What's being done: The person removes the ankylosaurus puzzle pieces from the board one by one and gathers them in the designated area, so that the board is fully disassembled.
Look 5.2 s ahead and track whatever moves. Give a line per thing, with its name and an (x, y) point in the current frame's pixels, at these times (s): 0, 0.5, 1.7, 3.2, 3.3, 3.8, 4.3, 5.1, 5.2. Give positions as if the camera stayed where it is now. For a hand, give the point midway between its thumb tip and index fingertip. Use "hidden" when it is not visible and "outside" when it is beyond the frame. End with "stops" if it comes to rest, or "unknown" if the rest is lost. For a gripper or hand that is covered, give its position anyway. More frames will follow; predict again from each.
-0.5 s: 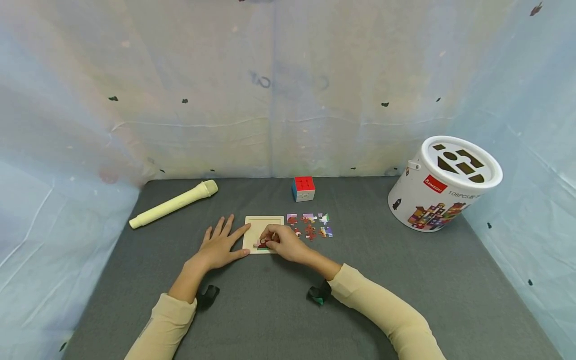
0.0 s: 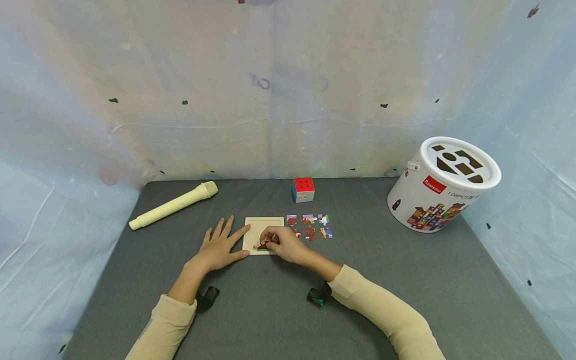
red and green jigsaw edge piece: (264, 244) (264, 244) (264, 245) (310, 247) stops
right hand: (259, 244) (259, 244) (261, 241) (307, 244) (307, 245) (309, 248) stops

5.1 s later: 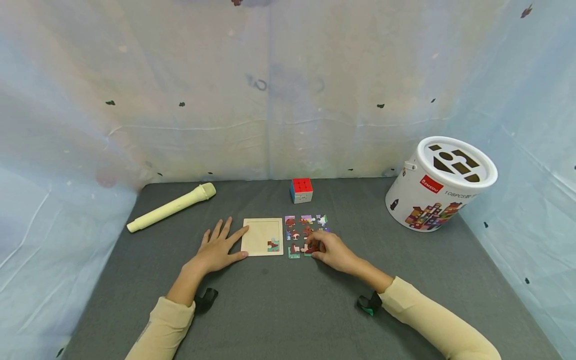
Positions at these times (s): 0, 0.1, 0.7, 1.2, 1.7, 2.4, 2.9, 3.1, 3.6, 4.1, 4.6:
right hand: (305, 251) (305, 251) (305, 252) (305, 252) (305, 253) (304, 253) (305, 253) (304, 253) (283, 243) (268, 243) (268, 245)

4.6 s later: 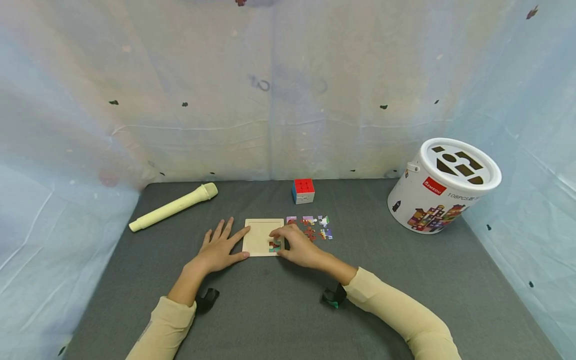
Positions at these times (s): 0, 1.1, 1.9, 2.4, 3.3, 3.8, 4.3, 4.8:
teal and red jigsaw corner piece: (275, 246) (274, 246) (274, 245) (297, 247) (328, 248) stops
right hand: (269, 246) (269, 243) (268, 248) (287, 243) (324, 248) stops

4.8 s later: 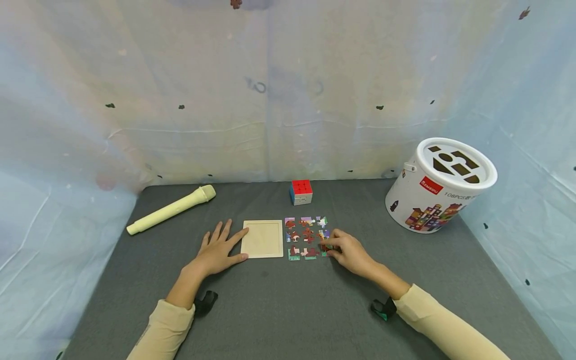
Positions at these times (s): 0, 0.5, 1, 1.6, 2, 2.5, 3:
right hand: (319, 249) (319, 252) (320, 254) (319, 251) (314, 223) stops

